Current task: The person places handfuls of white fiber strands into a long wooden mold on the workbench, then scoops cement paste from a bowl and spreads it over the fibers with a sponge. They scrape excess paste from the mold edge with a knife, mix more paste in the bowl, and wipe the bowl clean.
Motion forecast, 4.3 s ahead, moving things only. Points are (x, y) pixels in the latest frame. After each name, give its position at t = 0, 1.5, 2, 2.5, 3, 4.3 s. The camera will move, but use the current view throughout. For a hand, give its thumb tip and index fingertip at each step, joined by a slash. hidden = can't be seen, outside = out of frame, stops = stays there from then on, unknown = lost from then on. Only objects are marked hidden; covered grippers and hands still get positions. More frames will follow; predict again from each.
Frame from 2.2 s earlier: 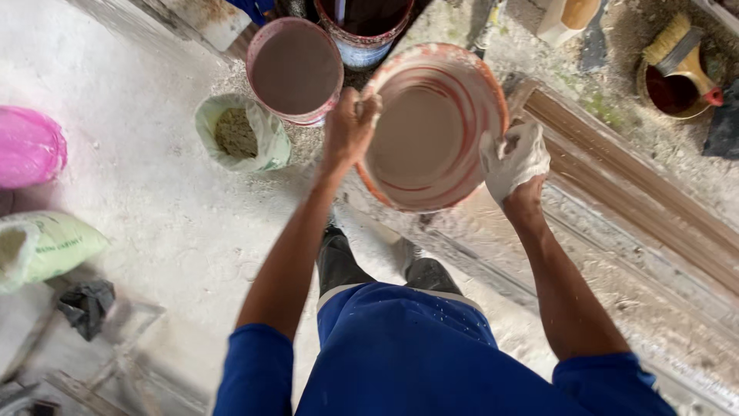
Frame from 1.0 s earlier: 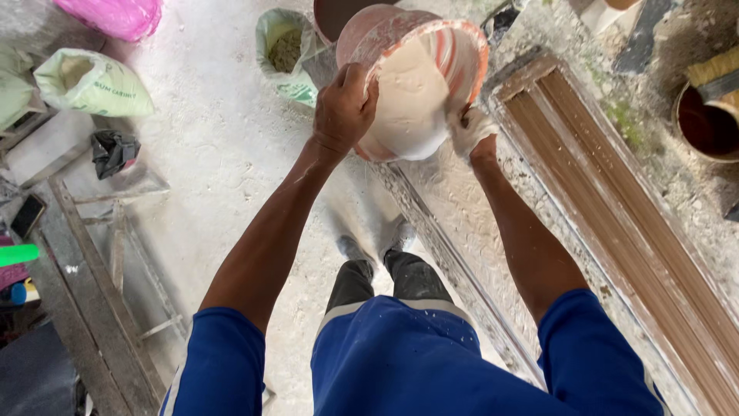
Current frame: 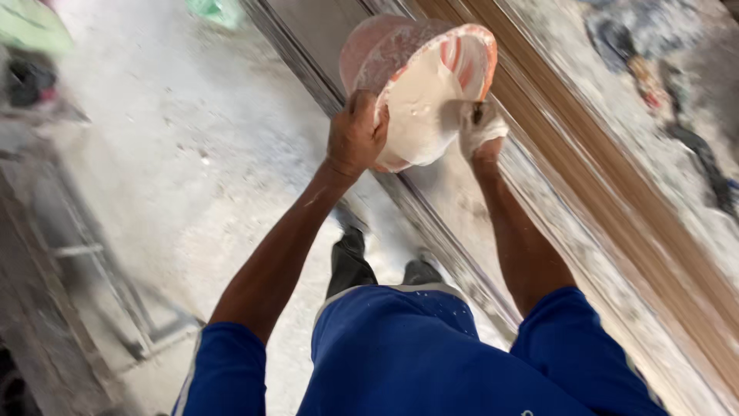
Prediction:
orange plastic plaster bucket: (418, 92) outside outside outside (578, 263) (436, 76)
left hand: (387, 104)/(376, 98) outside outside outside (529, 281)/(524, 289) (415, 101)/(402, 100)
right hand: (455, 97)/(460, 116) outside outside outside (626, 286)/(635, 271) (401, 98)/(397, 108)

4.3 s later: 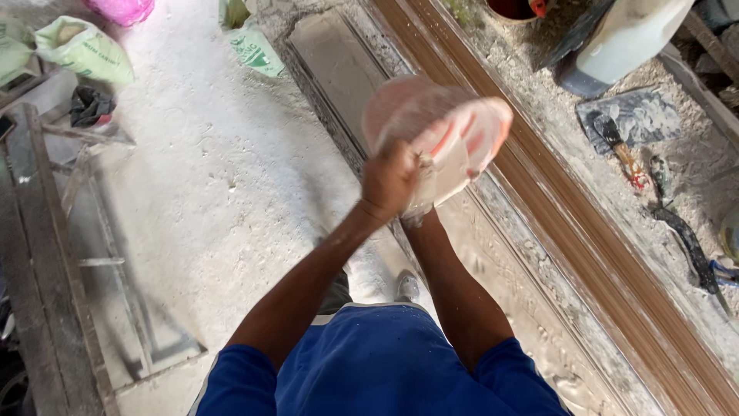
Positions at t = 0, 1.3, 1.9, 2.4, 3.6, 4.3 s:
orange plastic plaster bucket: (435, 139) outside outside outside (300, 1) outside
left hand: (417, 157)/(406, 155) outside outside outside outside outside
right hand: (406, 153)/(402, 161) outside outside outside outside (329, 53)/(326, 42)

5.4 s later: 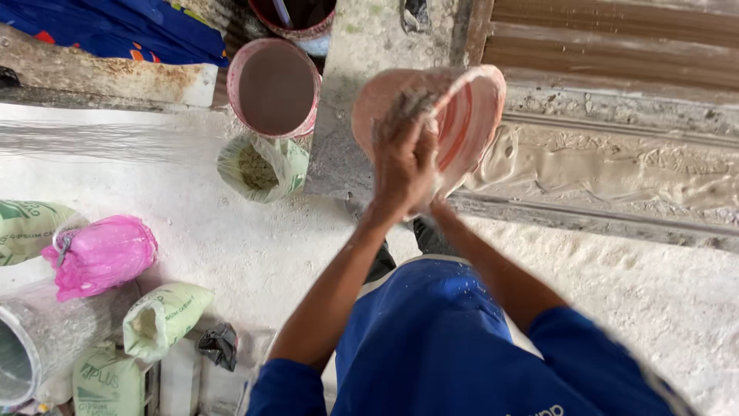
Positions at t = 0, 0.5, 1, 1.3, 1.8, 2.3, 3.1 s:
orange plastic plaster bucket: (430, 129) (395, 109) (402, 121) (408, 118) (414, 121) (417, 126) (431, 138)
left hand: (428, 126)/(429, 101) (325, 98)/(325, 81) (331, 104)/(336, 85) (340, 100)/(352, 95) (344, 105)/(351, 93) (361, 112)/(364, 94) (413, 138)/(415, 118)
right hand: (430, 141)/(408, 140) (518, 139)/(504, 147) (568, 105)/(559, 130) (416, 136)/(431, 138) (388, 154)/(393, 138) (361, 151)/(354, 127) (380, 150)/(366, 128)

